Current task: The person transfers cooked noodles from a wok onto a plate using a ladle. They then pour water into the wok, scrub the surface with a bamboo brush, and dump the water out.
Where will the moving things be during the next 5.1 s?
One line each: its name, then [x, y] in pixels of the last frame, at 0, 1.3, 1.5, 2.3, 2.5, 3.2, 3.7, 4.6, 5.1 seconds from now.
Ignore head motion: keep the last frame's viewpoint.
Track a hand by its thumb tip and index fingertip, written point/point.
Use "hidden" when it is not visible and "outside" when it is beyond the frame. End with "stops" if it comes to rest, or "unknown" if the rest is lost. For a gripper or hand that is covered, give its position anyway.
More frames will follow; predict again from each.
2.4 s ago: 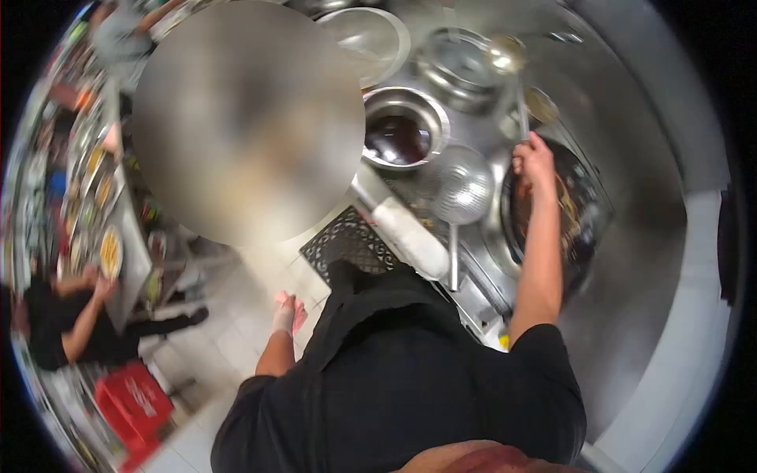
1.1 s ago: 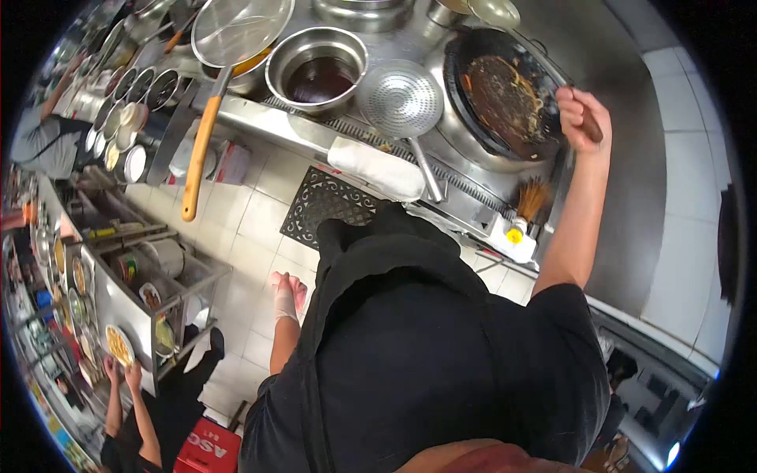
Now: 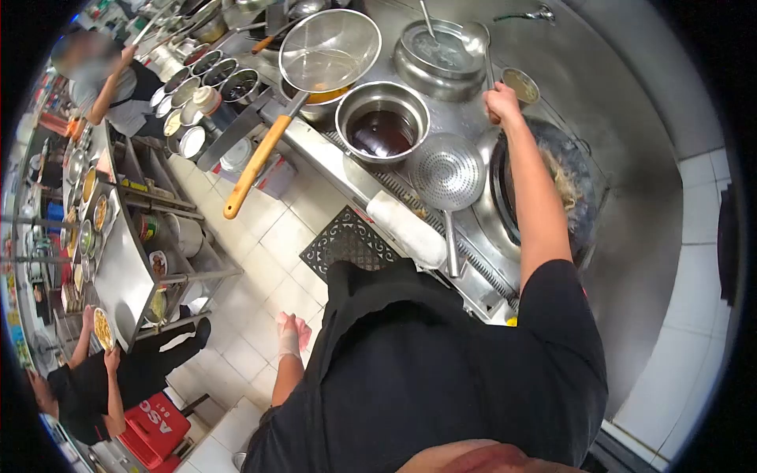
steel ladle with wooden handle: [488, 69] [576, 241] [592, 264] [593, 287] [578, 260] [558, 231] [538, 222] [530, 214] [530, 214]
bamboo wok brush: [513, 317] [513, 317] [513, 317] [513, 317] [513, 317] [513, 317] [513, 317] [552, 299] [546, 296]
pink cloth: [300, 331] [295, 295] [297, 292] [316, 290] [333, 281] [330, 298] [372, 262] [457, 247] [433, 230]
left hand: [294, 315]/[293, 321] [297, 276]/[292, 280] [300, 274]/[294, 278] [327, 269]/[321, 276] [345, 259]/[336, 271] [338, 276]/[333, 286] [383, 243]/[373, 264] [476, 228]/[479, 237] [446, 243]/[435, 221]
right hand: [487, 96]/[488, 85] [572, 274]/[578, 266] [564, 314]/[581, 303] [551, 326]/[565, 321] [550, 303]/[563, 295] [569, 265]/[564, 268] [540, 248]/[532, 245] [518, 315]/[529, 321] [518, 314]/[521, 318]

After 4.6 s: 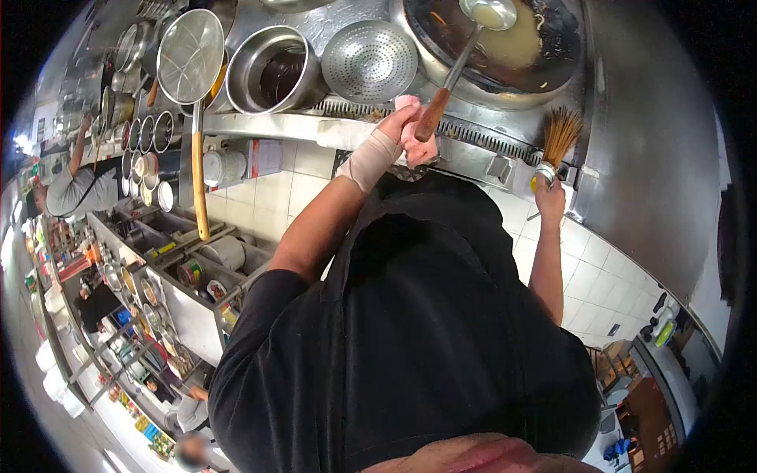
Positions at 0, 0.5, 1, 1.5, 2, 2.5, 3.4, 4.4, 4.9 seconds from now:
steel ladle with wooden handle: [460, 63] [460, 63] [460, 63] [474, 42] [466, 40] [468, 32] [479, 46] [471, 46] [459, 46]
bamboo wok brush: [556, 147] [551, 145] [604, 110] [578, 57] [546, 25] [542, 21] [551, 27] [592, 40] [575, 41]
pink cloth: [415, 132] [388, 127] [388, 130] [384, 136] stops
left hand: [412, 104]/[426, 110] [399, 135]/[379, 118] [394, 142]/[372, 117] [417, 104]/[418, 102] [383, 61]/[403, 57] [401, 50]/[409, 47] [402, 97]/[412, 99] [398, 129]/[389, 112] [388, 126]/[382, 113]
right hand: [537, 175]/[556, 176] [540, 173]/[547, 175] [601, 145]/[602, 145] [580, 91]/[590, 87] [575, 56]/[576, 52] [558, 37]/[565, 37] [560, 46]/[565, 50] [596, 64]/[600, 63] [580, 72]/[585, 74]

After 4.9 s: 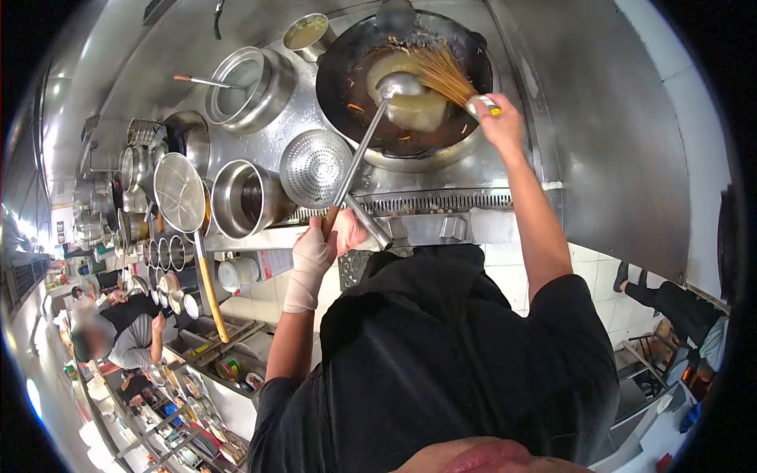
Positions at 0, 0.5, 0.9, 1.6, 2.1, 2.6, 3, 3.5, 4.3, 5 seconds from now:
steel ladle with wooden handle: [368, 137] [364, 143] [365, 145] [374, 199] [480, 226] [502, 223] [507, 214] stops
bamboo wok brush: [452, 78] [429, 91] [485, 112] [510, 143] [587, 242] [589, 276] [573, 264] [506, 215] [368, 103] [379, 70]
pink cloth: [349, 232] [349, 232] [349, 232] [349, 232] [349, 232] [349, 232] [349, 232] [341, 228] [308, 285] [316, 282]
left hand: [330, 233]/[322, 224] [313, 228]/[307, 221] [319, 236]/[312, 230] [348, 321]/[346, 316] [430, 322]/[425, 321] [495, 298]/[490, 304] [476, 295]/[472, 281] [357, 259]/[342, 238] [277, 288]/[289, 268] [282, 287]/[300, 267]
right hand: [481, 102]/[489, 99] [449, 118]/[464, 107] [508, 155]/[516, 149] [544, 178]/[543, 173] [584, 282]/[593, 276] [584, 309]/[591, 303] [574, 308]/[580, 299] [532, 272]/[544, 258] [381, 110]/[395, 100] [385, 82]/[397, 78]

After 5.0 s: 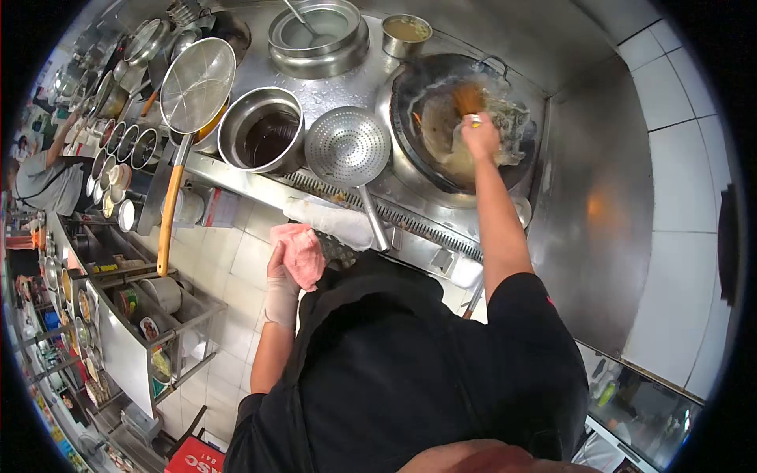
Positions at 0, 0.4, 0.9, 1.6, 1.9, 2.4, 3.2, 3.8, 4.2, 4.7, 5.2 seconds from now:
bamboo wok brush: [471, 106] [474, 101] [443, 102] [474, 93] [446, 132] [468, 119] [456, 100] [447, 134] [474, 130] [490, 139] [504, 101]
pink cloth: [302, 253] [292, 271] [281, 279] [280, 286] [279, 286] [282, 285] [289, 288] [285, 279] [290, 290] [286, 301] [288, 305]
left hand: [277, 242]/[301, 230] [275, 260]/[292, 250] [266, 268]/[283, 260] [265, 272]/[285, 266] [265, 274]/[282, 266] [269, 272]/[287, 268] [280, 276]/[295, 275] [276, 265]/[292, 265] [279, 277]/[294, 277] [277, 293]/[288, 291] [278, 295]/[287, 294]
right hand: [469, 118]/[478, 121] [472, 111]/[482, 111] [450, 116]/[457, 114] [471, 107]/[478, 107] [470, 134]/[474, 131] [478, 126]/[488, 124] [466, 114]/[471, 114] [462, 141]/[465, 141] [483, 142]/[487, 140] [503, 143]/[506, 143] [501, 117]/[507, 121]

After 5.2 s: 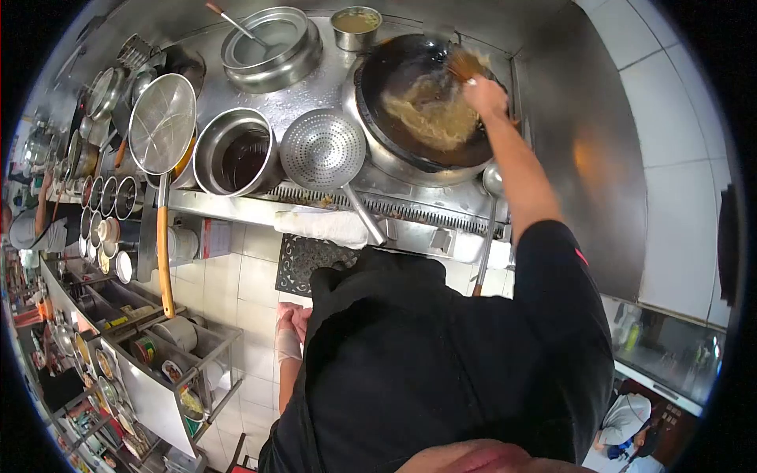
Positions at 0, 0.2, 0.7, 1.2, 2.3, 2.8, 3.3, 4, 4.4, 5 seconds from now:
bamboo wok brush: [467, 70] [422, 100] [469, 134] [524, 94] [478, 102] [482, 106] [463, 123] [427, 75] [413, 125] [408, 91]
pink cloth: [299, 318] [301, 314] [296, 317] [301, 333] [300, 328] [293, 328] [295, 326] [294, 336] [296, 323] [293, 317]
left hand: [287, 311]/[297, 307] [288, 304]/[300, 303] [288, 305]/[292, 303] [298, 326]/[301, 322] [297, 318]/[297, 318] [298, 316]/[299, 314] [282, 314]/[293, 314] [288, 319]/[290, 319] [294, 318]/[297, 318] [289, 304]/[290, 301]
right hand: [468, 86]/[475, 89] [427, 113]/[433, 112] [481, 143]/[485, 138] [528, 111]/[535, 104] [490, 119]/[494, 114] [490, 108]/[495, 106] [472, 122]/[477, 120] [437, 92]/[444, 83] [434, 124]/[435, 121] [423, 93]/[424, 95]

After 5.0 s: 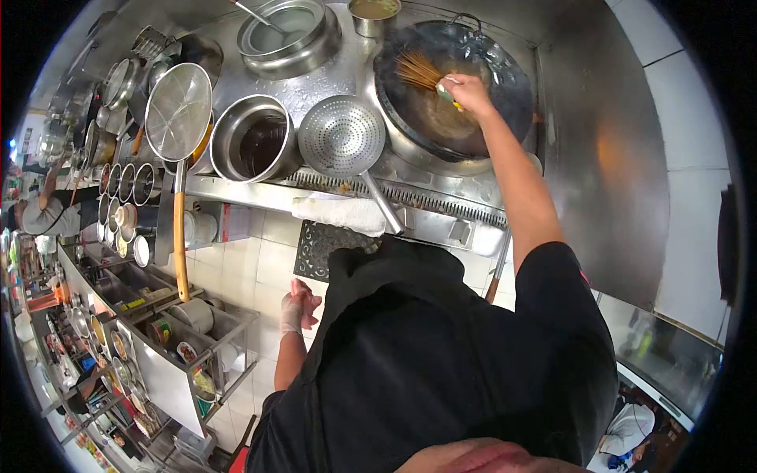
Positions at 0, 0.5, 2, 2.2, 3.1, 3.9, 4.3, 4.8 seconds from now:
steel ladle with wooden handle: [506, 241] [506, 241] [506, 241] [506, 241] [506, 241] [506, 241] [506, 241] [532, 228]
bamboo wok brush: [428, 78] [420, 92] [486, 208] stops
pink cloth: [307, 303] [315, 306] [330, 198] [350, 196] [401, 218] [438, 169] [454, 161] [444, 155]
left hand: [304, 290]/[305, 287] [310, 293]/[314, 291] [334, 223]/[332, 214] [348, 230]/[344, 214] [373, 229]/[378, 212] [429, 141]/[441, 153] [454, 137]/[457, 144] [444, 140]/[446, 140]
right hand: [443, 81]/[444, 82] [443, 95]/[442, 91] [423, 199]/[423, 199] [351, 189]/[350, 185] [431, 202]/[428, 207] [510, 251]/[519, 242] [499, 281]/[512, 269] [508, 277]/[509, 279]

